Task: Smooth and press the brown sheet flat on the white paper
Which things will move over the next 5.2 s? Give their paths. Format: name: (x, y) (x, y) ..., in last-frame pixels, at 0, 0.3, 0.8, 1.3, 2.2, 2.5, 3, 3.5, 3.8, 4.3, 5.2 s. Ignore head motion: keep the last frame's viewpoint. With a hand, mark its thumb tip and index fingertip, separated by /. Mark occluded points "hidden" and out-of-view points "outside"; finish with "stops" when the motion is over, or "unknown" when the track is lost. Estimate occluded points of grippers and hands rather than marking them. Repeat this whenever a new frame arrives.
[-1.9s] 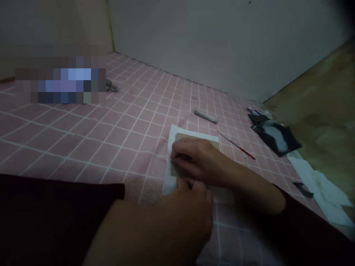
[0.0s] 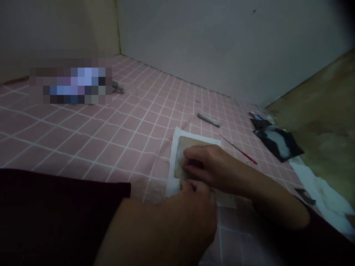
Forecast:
left hand: (204, 232)/(207, 205) (207, 231)/(207, 206) (204, 235)/(204, 209) (209, 231)/(205, 205) (211, 223)/(195, 206) (211, 222)/(199, 205) (208, 221)/(198, 202) (208, 227)/(202, 204) (206, 227)/(201, 203) (206, 224)/(198, 203) (205, 229)/(201, 205)
right hand: (189, 162)/(191, 168) (189, 160)/(189, 165) (189, 155)/(191, 161) (194, 146)/(196, 148) (195, 147)/(193, 146) (194, 149)/(191, 148) (184, 153)/(186, 155) (185, 156)/(186, 160) (185, 151)/(186, 155) (185, 156)/(186, 159) (186, 152)/(186, 156)

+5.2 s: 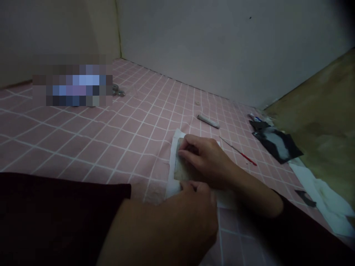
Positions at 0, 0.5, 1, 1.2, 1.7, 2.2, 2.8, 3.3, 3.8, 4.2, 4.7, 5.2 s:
right hand: (185, 156)/(185, 160) (185, 163)/(186, 167) (186, 159)/(186, 163) (186, 164)/(187, 168) (187, 154)/(187, 158) (186, 164)/(186, 168) (189, 157)/(189, 161) (188, 163)/(189, 168) (190, 160)/(191, 164) (187, 165)/(189, 171) (188, 159)/(190, 164) (192, 155)/(194, 158)

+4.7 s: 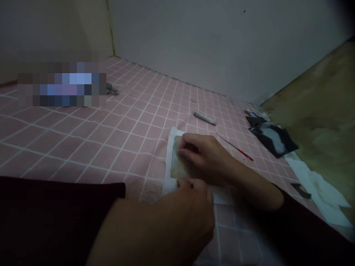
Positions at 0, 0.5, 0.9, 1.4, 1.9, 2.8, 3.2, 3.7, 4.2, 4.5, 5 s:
small ring: hidden (187, 157) (190, 156) (189, 154) (193, 152) (204, 149) (202, 150) hidden hidden hidden hidden
left hand: (202, 232)/(193, 209) (204, 228)/(196, 206) (197, 220)/(197, 204) (201, 217)/(195, 201) (209, 219)/(194, 205) (202, 217)/(193, 204) unknown
right hand: (185, 156)/(186, 161) (188, 152)/(190, 155) (190, 152)/(188, 154) (190, 155)/(186, 151) (195, 151)/(191, 149) (205, 147)/(202, 145) (204, 153)/(204, 149) (194, 164)/(190, 167) (193, 160)/(191, 164) (193, 162)/(190, 168) (194, 172)/(195, 178)

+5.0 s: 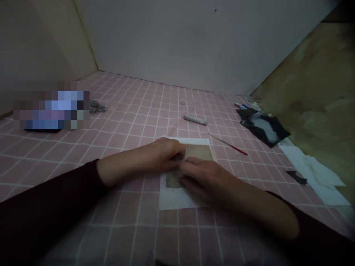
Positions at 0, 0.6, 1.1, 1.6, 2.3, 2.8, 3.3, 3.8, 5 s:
right hand: (187, 178)/(189, 184) (193, 183)/(193, 189) (191, 183)/(191, 190) (197, 186)/(195, 192) (195, 183)/(195, 188) (197, 182)/(195, 187) (195, 187)/(193, 191) (198, 186)/(195, 191) (199, 185)/(196, 190)

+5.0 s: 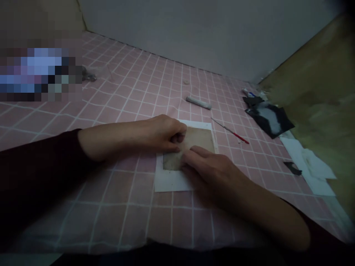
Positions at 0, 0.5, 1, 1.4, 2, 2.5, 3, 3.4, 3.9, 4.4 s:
right hand: (198, 169)/(195, 174) (200, 172)/(195, 178) (201, 172)/(196, 176) (200, 172)/(195, 177) (199, 174)/(194, 179) (197, 171)/(193, 176) (194, 170)/(188, 174) (192, 170)/(185, 173) (198, 169)/(188, 170) (194, 170)/(186, 172)

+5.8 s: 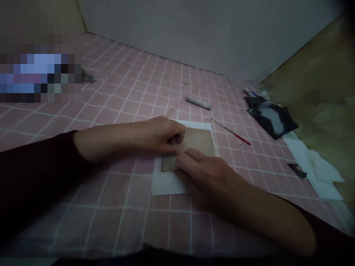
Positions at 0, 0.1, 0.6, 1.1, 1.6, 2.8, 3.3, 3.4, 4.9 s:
right hand: (195, 174)/(188, 178) (193, 175)/(186, 178) (197, 174)/(190, 177) (199, 173)/(192, 178) (199, 176)/(188, 181) (199, 174)/(191, 177) (193, 174)/(187, 178) (193, 174)/(187, 178) (191, 167)/(191, 170)

